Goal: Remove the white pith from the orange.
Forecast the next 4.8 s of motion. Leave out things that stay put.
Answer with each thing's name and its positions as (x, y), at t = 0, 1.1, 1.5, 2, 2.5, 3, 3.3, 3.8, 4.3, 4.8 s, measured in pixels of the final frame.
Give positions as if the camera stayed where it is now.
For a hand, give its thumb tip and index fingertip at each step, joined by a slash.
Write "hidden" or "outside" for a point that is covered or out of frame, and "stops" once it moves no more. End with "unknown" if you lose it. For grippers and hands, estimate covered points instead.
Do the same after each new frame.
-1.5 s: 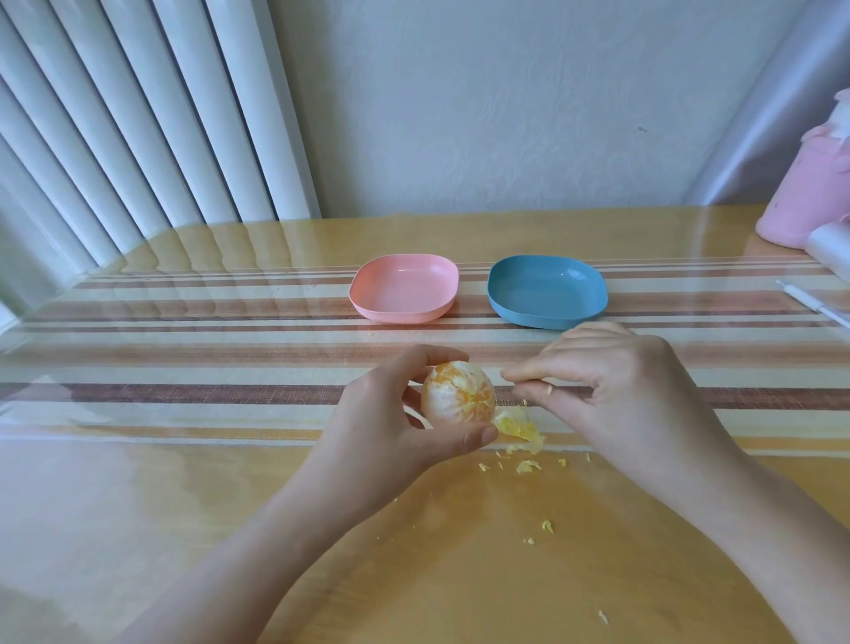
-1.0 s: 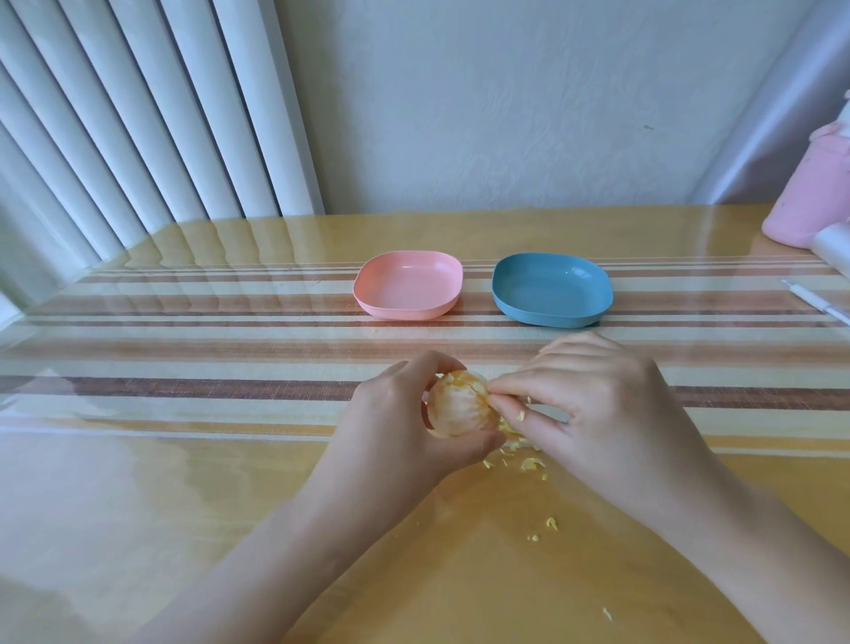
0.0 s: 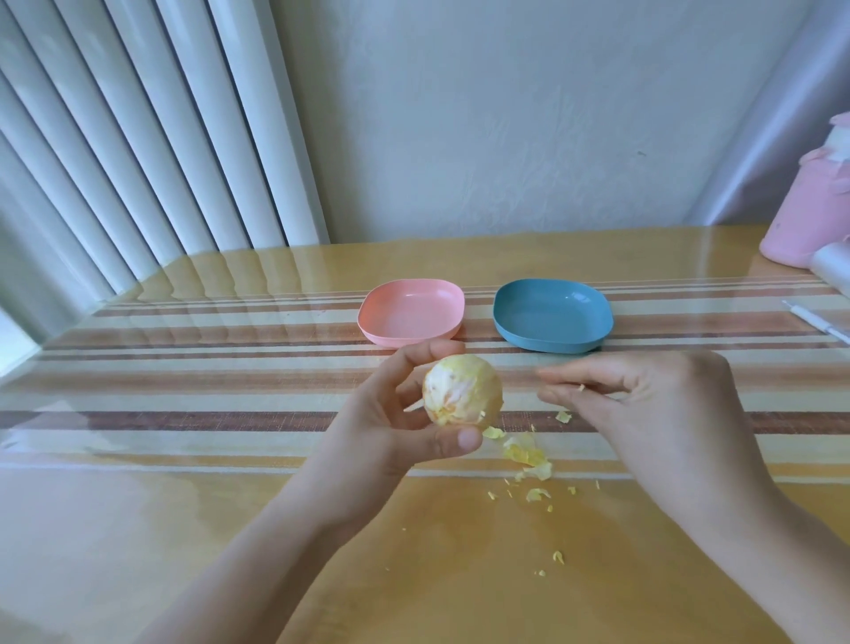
peeled orange: (462, 392) (463, 396) (457, 388) (469, 399) (474, 406) (462, 388) (460, 386) stops
left hand: (487, 452)/(471, 359) (484, 445)/(455, 366) (500, 446)/(462, 361) (503, 458)/(482, 372) (519, 471)/(486, 375) (485, 448)/(467, 343) (477, 451)/(485, 366) (466, 393)/(473, 335) (464, 402)/(475, 338) (439, 365)/(486, 383)
right hand: (543, 399)/(537, 378) (531, 386)/(527, 380) (509, 402)/(488, 382) (498, 411)/(498, 384) (516, 398)/(508, 397) (539, 393)/(500, 387) (573, 361)/(536, 377) (531, 392)/(531, 376) (551, 379)/(518, 367) (544, 373)/(534, 363)

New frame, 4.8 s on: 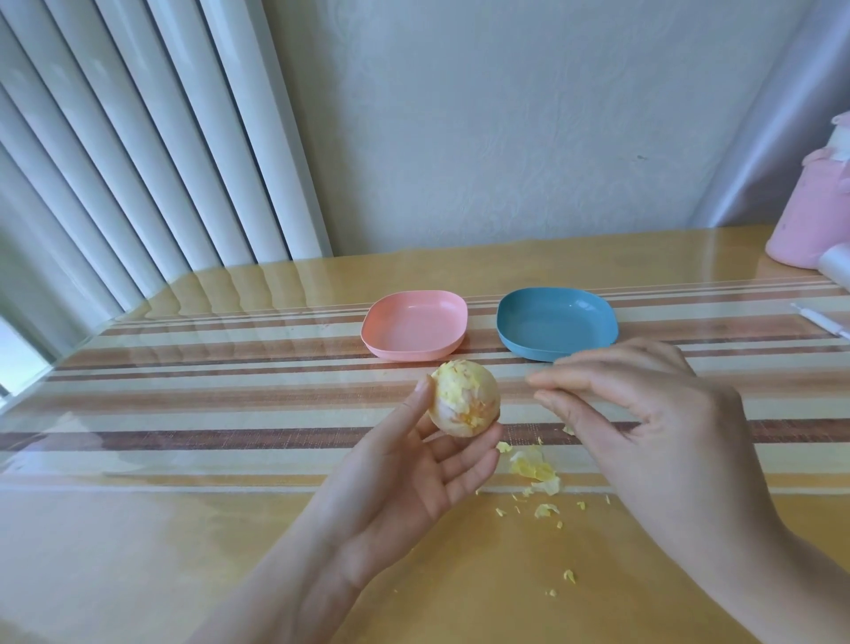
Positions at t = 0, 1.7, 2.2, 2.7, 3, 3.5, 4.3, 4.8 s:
peeled orange: (464, 397) (504, 448) (494, 436) (485, 424) (492, 438) (497, 442) (467, 400) (463, 400)
left hand: (442, 382)/(490, 398) (494, 414)/(549, 430) unknown
right hand: (548, 389)/(538, 378) (523, 425)/(509, 417) unknown

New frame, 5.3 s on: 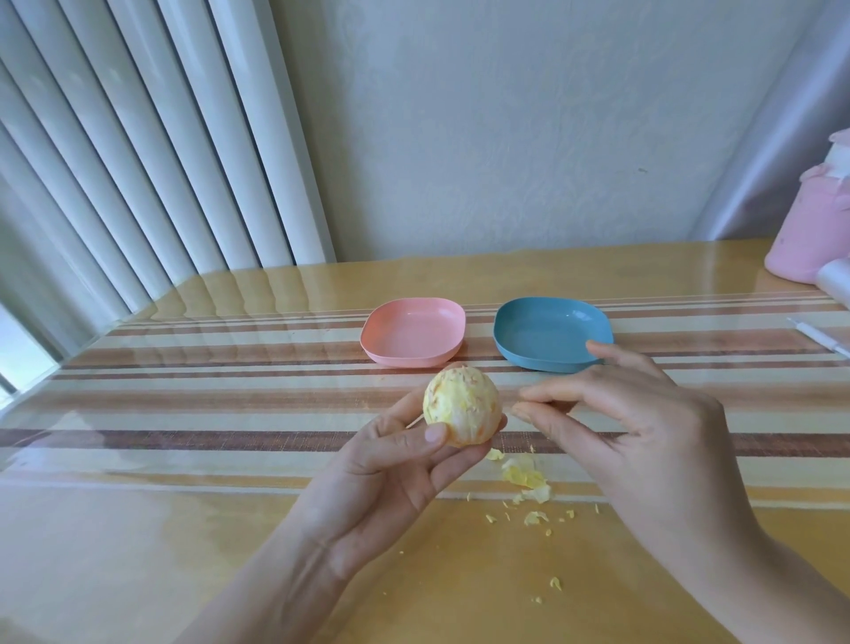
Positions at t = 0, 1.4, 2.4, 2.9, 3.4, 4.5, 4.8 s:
peeled orange: (462, 405) (479, 422) (477, 420) (473, 419) (464, 419) (477, 421) (482, 428)
left hand: (464, 437)/(489, 381) (482, 433)/(506, 415) (479, 432)/(507, 425) (472, 424)/(505, 420) (467, 432)/(500, 420) (488, 454)/(513, 419) (494, 455)/(520, 427)
right hand: (526, 398)/(529, 396) (506, 435)/(506, 421) (509, 423)/(517, 427) (508, 429)/(545, 435) (552, 402)/(521, 378) (509, 423)/(506, 410) (511, 428)/(509, 415)

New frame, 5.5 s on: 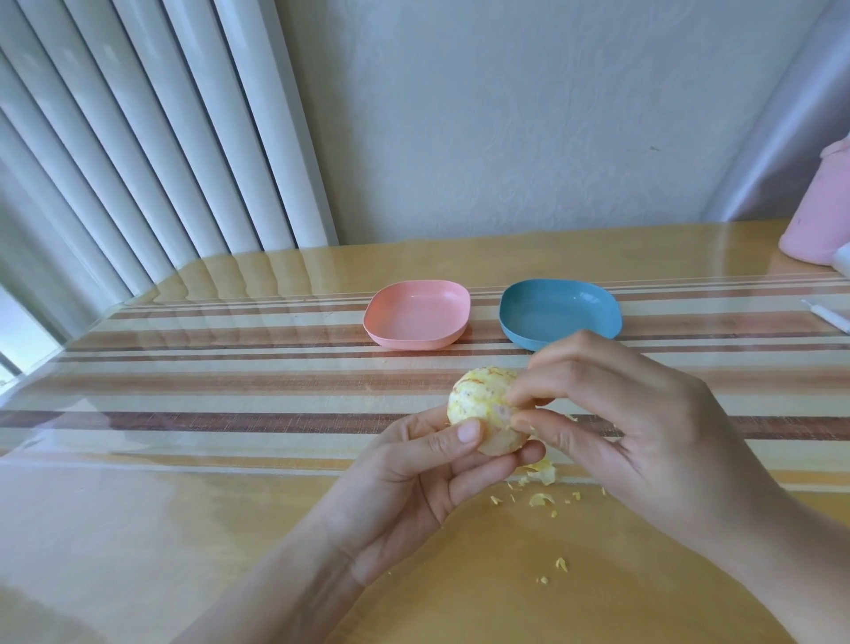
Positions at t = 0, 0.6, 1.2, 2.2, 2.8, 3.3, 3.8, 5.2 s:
peeled orange: (490, 410) (478, 398) (451, 383) (458, 393) (464, 399) (468, 404) (465, 404) (479, 414)
left hand: (500, 431)/(533, 417) (489, 427)/(522, 401) (463, 405)/(493, 387) (454, 395)/(493, 367) unknown
right hand: (519, 403)/(512, 396) (526, 401)/(573, 398) (558, 409)/(545, 388) (566, 420)/(527, 409) (546, 393)/(561, 410) (508, 403)/(498, 369) (511, 402)/(508, 399) (521, 421)/(527, 429)

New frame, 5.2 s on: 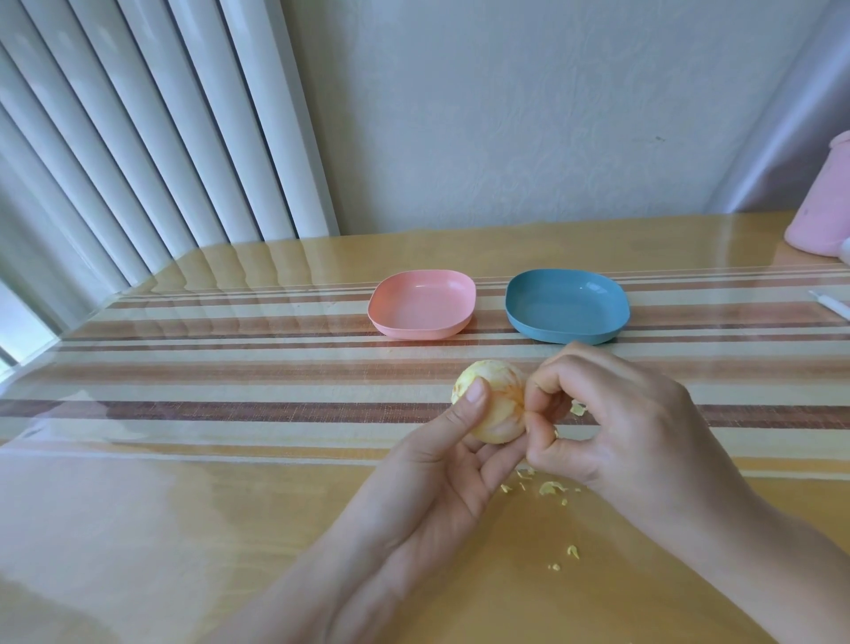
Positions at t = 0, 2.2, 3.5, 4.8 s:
peeled orange: (493, 401) (486, 379) stops
left hand: (509, 389)/(544, 389) (508, 409)/(525, 376) (517, 420)/(524, 374) (507, 405)/(522, 382)
right hand: (535, 407)/(540, 416) (534, 387)/(559, 388) (542, 380)/(546, 395) (520, 389)/(562, 416)

